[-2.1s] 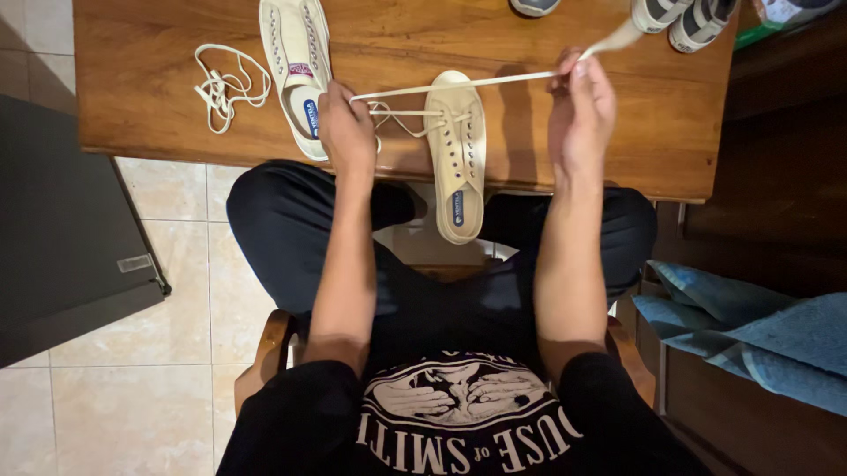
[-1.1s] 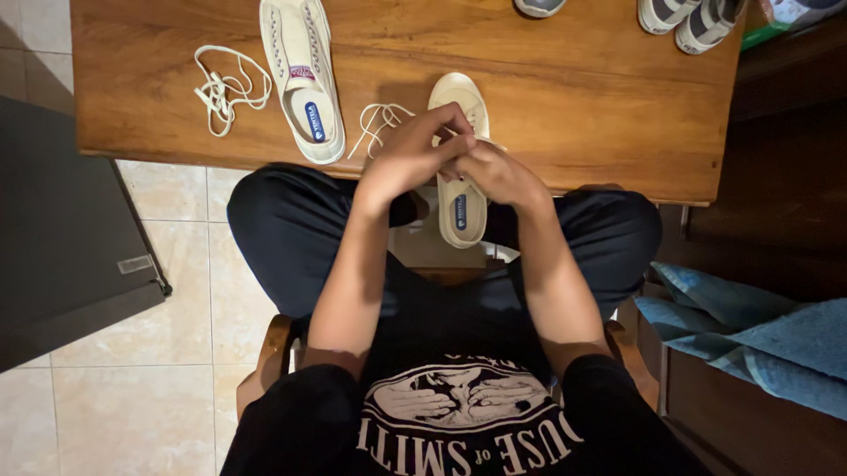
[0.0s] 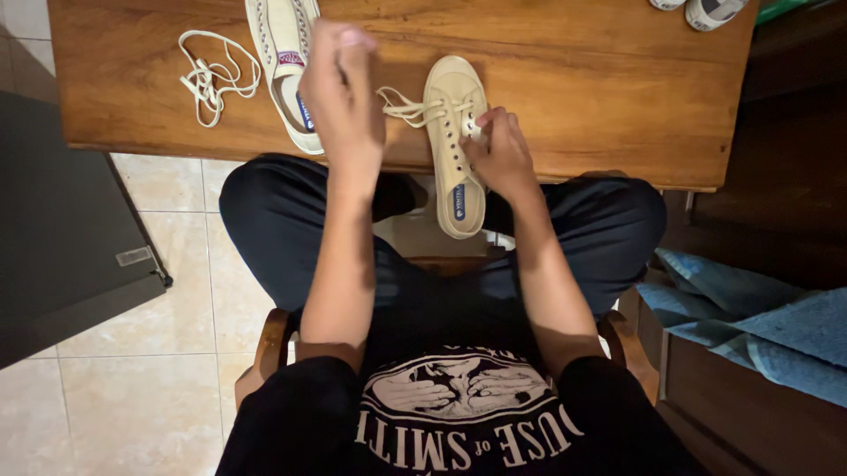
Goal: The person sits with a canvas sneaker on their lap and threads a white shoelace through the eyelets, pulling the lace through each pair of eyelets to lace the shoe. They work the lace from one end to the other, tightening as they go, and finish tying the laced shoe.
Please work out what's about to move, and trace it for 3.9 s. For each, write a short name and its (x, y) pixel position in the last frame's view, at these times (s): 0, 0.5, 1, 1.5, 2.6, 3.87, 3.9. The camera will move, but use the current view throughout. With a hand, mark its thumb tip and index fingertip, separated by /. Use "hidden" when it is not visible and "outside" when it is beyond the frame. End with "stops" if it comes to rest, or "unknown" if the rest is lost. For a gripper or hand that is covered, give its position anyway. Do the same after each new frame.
white shoelace: (421, 108) (409, 117) stops
left hand: (349, 52)/(366, 66) (470, 116)/(466, 114) (476, 113)/(466, 93) (472, 111)/(465, 91) (479, 116)/(464, 102) (472, 121)/(471, 104) (472, 121)/(472, 104)
right hand: (465, 140)/(484, 121) (489, 130)/(497, 129) (493, 129)/(498, 129) (492, 130)/(495, 131) (483, 115)/(485, 117) (494, 119)/(494, 114) (497, 118)/(495, 113)

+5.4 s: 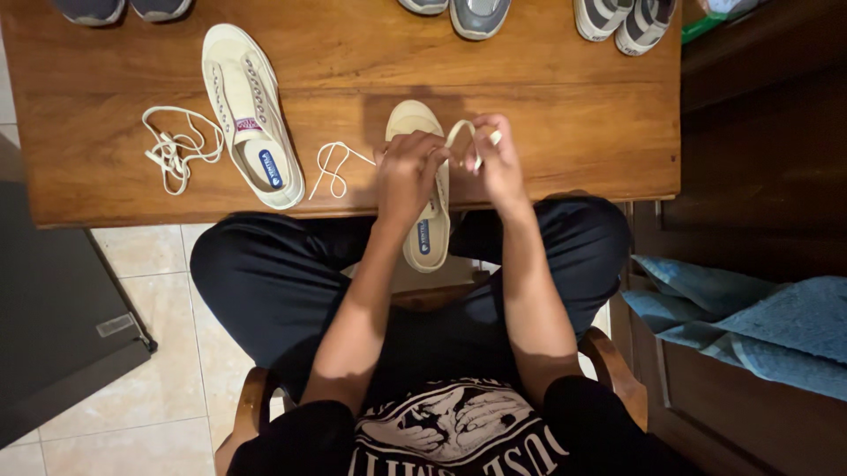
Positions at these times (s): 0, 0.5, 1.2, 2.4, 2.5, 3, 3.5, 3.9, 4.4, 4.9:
white shoelace: (447, 140) (450, 141) (444, 136) (426, 129) (429, 134) (449, 160) (422, 157) (414, 151) stops
left hand: (448, 151)/(444, 148) (430, 145)/(444, 134) (449, 126)/(450, 128) (358, 115)/(363, 113) (379, 117)/(384, 115) (451, 154)/(452, 137) (410, 159)/(406, 147) (434, 213)/(402, 167) (407, 192)/(400, 170) (402, 182)/(395, 163)
right hand: (481, 135)/(475, 131) (461, 138)/(455, 143) (484, 139)/(485, 135) (592, 126)/(582, 135) (598, 124)/(582, 130) (488, 147)/(484, 123) (451, 160)/(448, 154) (442, 167)/(444, 163) (426, 164)/(427, 162) (417, 163)/(417, 158)

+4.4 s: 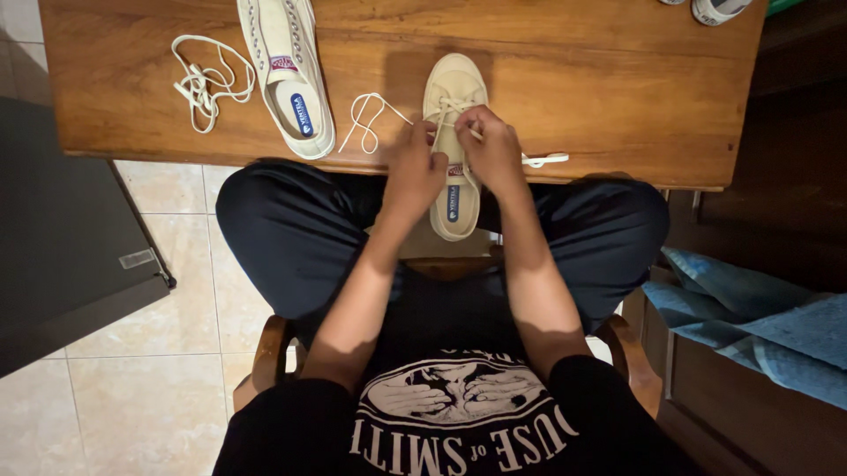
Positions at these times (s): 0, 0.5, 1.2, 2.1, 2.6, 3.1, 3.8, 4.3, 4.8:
white shoelace: (447, 114) (447, 115) (431, 116) (425, 103) (400, 99) (392, 115) (377, 122) (377, 122) (390, 117)
left hand: (437, 153)/(432, 129) (434, 142)/(428, 120) (381, 102)/(378, 103) (414, 122)/(414, 91) (399, 102)/(404, 98) (355, 121)/(356, 116) (426, 138)/(420, 129) (407, 124)/(403, 124) (434, 113)/(424, 99)
right hand: (461, 125)/(462, 122) (451, 122)/(452, 118) (445, 131)/(442, 109) (434, 104)/(435, 94) (432, 131)/(430, 116) (418, 118)/(420, 109) (482, 76)/(476, 64) (427, 106)/(427, 99) (431, 94)/(430, 74)

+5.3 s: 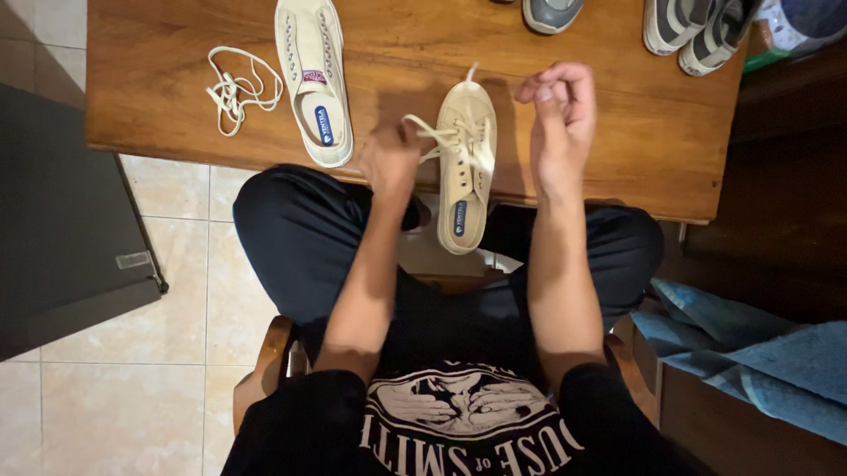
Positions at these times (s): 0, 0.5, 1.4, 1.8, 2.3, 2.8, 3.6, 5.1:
white shoelace: (447, 135) (409, 107) (426, 127) (426, 134) (447, 143) (420, 142) (421, 138) (479, 140)
left hand: (407, 119)/(403, 128) (358, 67)/(370, 63) (366, 89)/(380, 91) (343, 115)/(334, 82) (462, 133)/(456, 131) (469, 141)/(464, 140) (477, 139)/(473, 140) (500, 142)/(503, 140)
right hand: (538, 92)/(545, 82) (454, 134)/(452, 118) (492, 120)/(484, 139) (518, 129)/(513, 145) (490, 141)/(487, 156) (485, 154)/(495, 148) (500, 147)/(499, 145) (593, 108)/(585, 110)

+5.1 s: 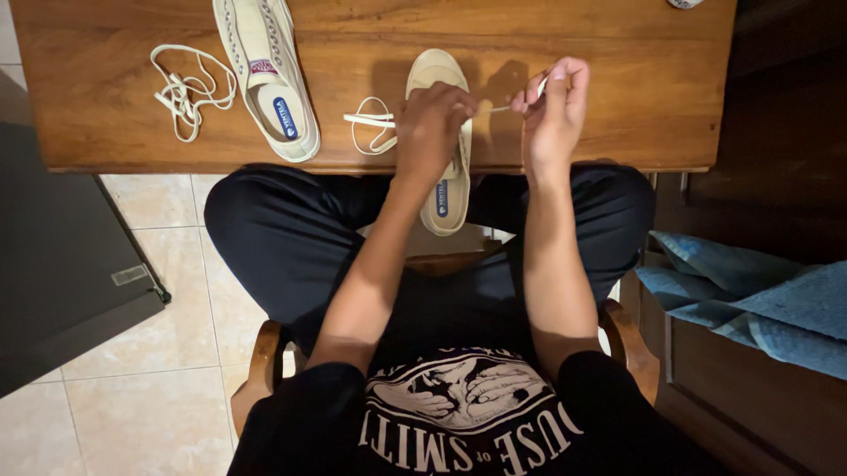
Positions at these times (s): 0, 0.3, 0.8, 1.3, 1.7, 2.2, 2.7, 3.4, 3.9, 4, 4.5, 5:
white shoelace: (443, 116) (448, 116) (459, 113) (466, 121) (471, 108) (479, 102) (461, 98) (481, 95) (486, 113) (484, 105) (471, 90) (469, 103)
left hand: (467, 115)/(469, 113) (468, 119)/(464, 117) (467, 95)/(480, 74) (475, 115)/(474, 107) (467, 118)/(468, 108) (487, 103)/(483, 103) (446, 77)/(453, 74) (475, 75)/(477, 84) (487, 111)/(476, 82) (479, 106)/(472, 83) (458, 95)/(454, 68) (479, 108)/(475, 69)
right hand: (560, 67)/(553, 70) (554, 72)/(546, 74) (500, 123)/(486, 108) (469, 138)/(474, 118) (496, 92)/(495, 90) (502, 101)/(511, 83) (554, 99)/(536, 90) (557, 81)/(577, 72) (551, 81)/(561, 76) (551, 80)/(556, 76) (561, 78)/(567, 61) (502, 98)/(483, 80)

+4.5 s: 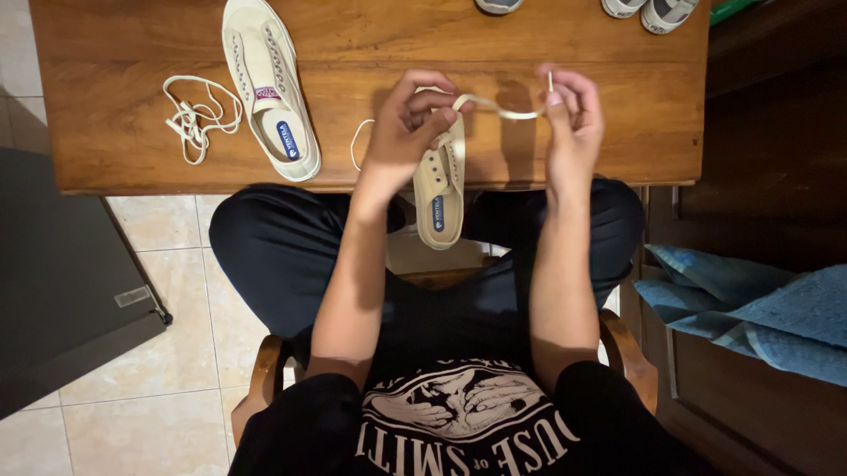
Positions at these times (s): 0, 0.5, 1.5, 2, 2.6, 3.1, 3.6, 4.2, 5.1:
white shoelace: (466, 108) (465, 120) (456, 116) (459, 142) (441, 136) (443, 132) (432, 133) (427, 137) (422, 139)
left hand: (453, 114)/(449, 89) (474, 125)/(469, 89) (421, 110)/(425, 106) (439, 123)/(455, 94) (441, 167)/(420, 141) (444, 190)/(446, 136) (433, 154)/(416, 132) (416, 154)/(415, 140) (388, 124)/(385, 126)
right hand: (551, 96)/(557, 80) (495, 116)/(478, 99) (562, 91)/(558, 92) (526, 110)/(542, 109) (523, 111)/(527, 106) (496, 123)/(489, 119) (443, 146)/(449, 140) (435, 146)/(438, 143) (433, 150)/(435, 137)

